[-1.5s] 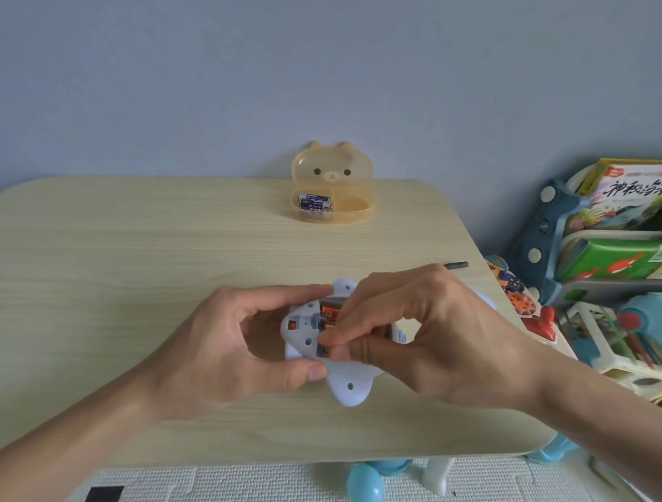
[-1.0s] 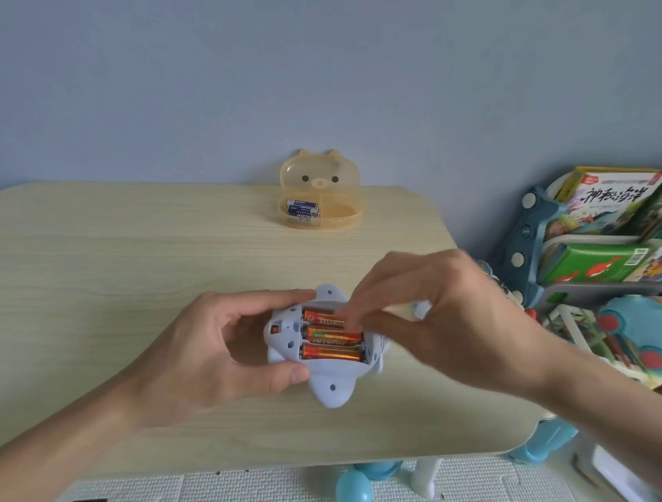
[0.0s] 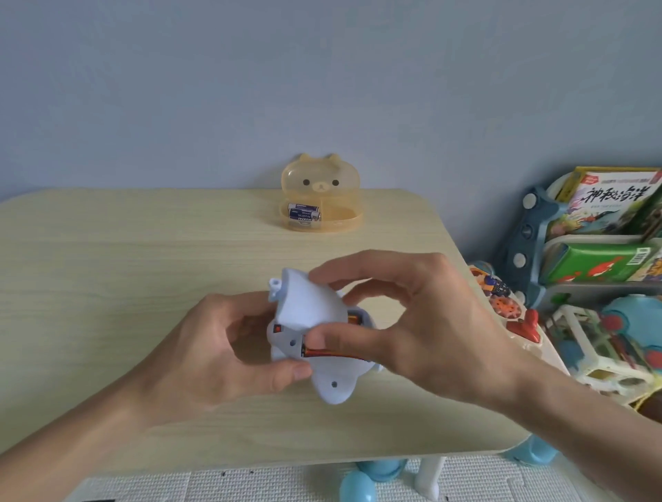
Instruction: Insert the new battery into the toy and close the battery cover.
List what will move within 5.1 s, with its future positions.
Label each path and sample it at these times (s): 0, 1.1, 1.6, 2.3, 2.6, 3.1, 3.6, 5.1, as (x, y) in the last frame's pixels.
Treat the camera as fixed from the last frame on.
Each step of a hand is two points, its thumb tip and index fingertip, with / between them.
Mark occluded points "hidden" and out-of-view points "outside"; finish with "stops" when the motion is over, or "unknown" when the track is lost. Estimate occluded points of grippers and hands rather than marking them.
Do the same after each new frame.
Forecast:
light blue battery cover: (308, 303) (339, 326) (338, 328) (343, 328) (342, 328) (343, 332) (342, 340) (344, 331)
small black-handled screwdriver: (418, 273) (418, 273) (418, 273) (428, 251) (373, 279) (353, 309) (353, 291) (329, 291)
orange AA battery: (331, 353) (314, 354) hidden hidden hidden hidden hidden hidden
left hand: (304, 368)/(315, 321) (290, 301)/(326, 293) (316, 376)/(325, 292) (313, 368)/(323, 288) (312, 370)/(318, 298) stops
right hand: (316, 343)/(314, 287) (351, 367)/(351, 310) (353, 368)/(351, 316) (440, 256)/(434, 257) (391, 292)/(392, 280) (367, 319)/(366, 314) (313, 306)/(350, 311) (375, 272)/(349, 280)

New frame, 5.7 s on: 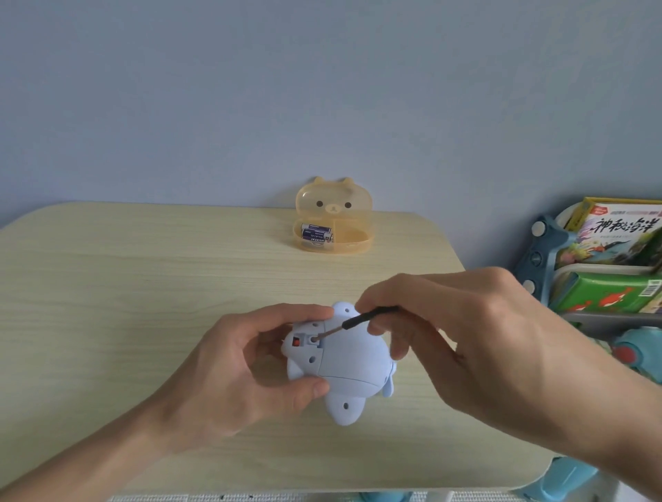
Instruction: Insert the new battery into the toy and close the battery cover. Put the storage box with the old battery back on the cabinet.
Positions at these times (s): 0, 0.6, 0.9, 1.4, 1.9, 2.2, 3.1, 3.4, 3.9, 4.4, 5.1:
light blue toy airplane: (340, 360) (347, 355) (406, 340) (416, 347) (419, 348) (419, 348) (419, 348) (419, 348) (419, 348) (419, 348) hidden
light blue battery cover: (356, 353) (361, 346) (422, 331) (432, 337) (432, 337) (432, 337) (432, 337) (432, 337) (432, 337) (432, 337) hidden
small black-handled screwdriver: (353, 322) (412, 290) (455, 258) (414, 298) (413, 299) (413, 299) (413, 299) (413, 299) (414, 298) (416, 158) hidden
yellow bear storage box with old batteries: (333, 226) (333, 226) (333, 226) (333, 226) (333, 226) (335, 225) (340, 240) (339, 240) (340, 241) (326, 145) hidden
left hand: (322, 389)/(331, 314) (326, 388)/(335, 321) (392, 358)/(394, 303) (393, 359)/(394, 302) (284, 189)/(288, 197) (292, 185)/(303, 199) (323, 247)/(319, 215) (327, 255)/(318, 216) (345, 262)/(332, 212) (330, 176)/(313, 134) unknown
right hand: (387, 311)/(369, 319) (429, 290)/(428, 299) (474, 259)/(466, 265) (424, 302)/(420, 299) (398, 220)/(393, 231) (379, 205)/(372, 223) (369, 243)/(370, 219) (369, 247)/(370, 217) (421, 300)/(420, 291) (428, 160)/(427, 162) unknown

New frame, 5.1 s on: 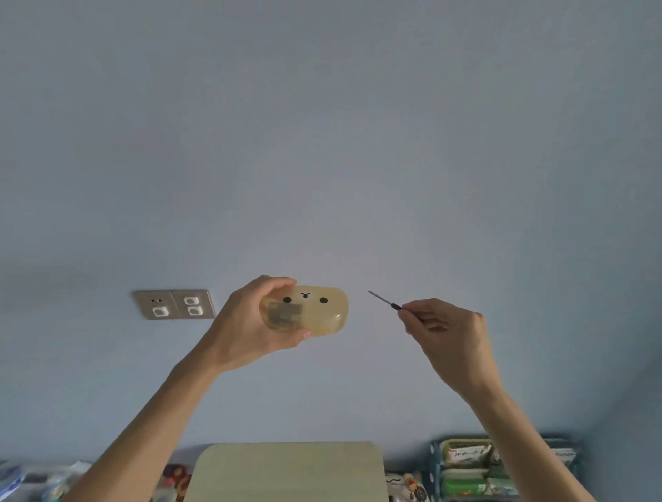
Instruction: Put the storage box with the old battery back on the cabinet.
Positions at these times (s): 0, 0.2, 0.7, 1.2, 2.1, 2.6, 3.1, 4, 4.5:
small black-handled screwdriver: (395, 306) (421, 295) outside hidden hidden hidden hidden outside outside
yellow bear storage box with old batteries: (305, 309) (321, 310) outside hidden hidden hidden hidden outside outside
left hand: (306, 338)/(296, 285) (322, 337)/(311, 280) (626, 405)/(635, 329) unknown
right hand: (408, 318)/(406, 317) (435, 306)/(434, 309) outside unknown

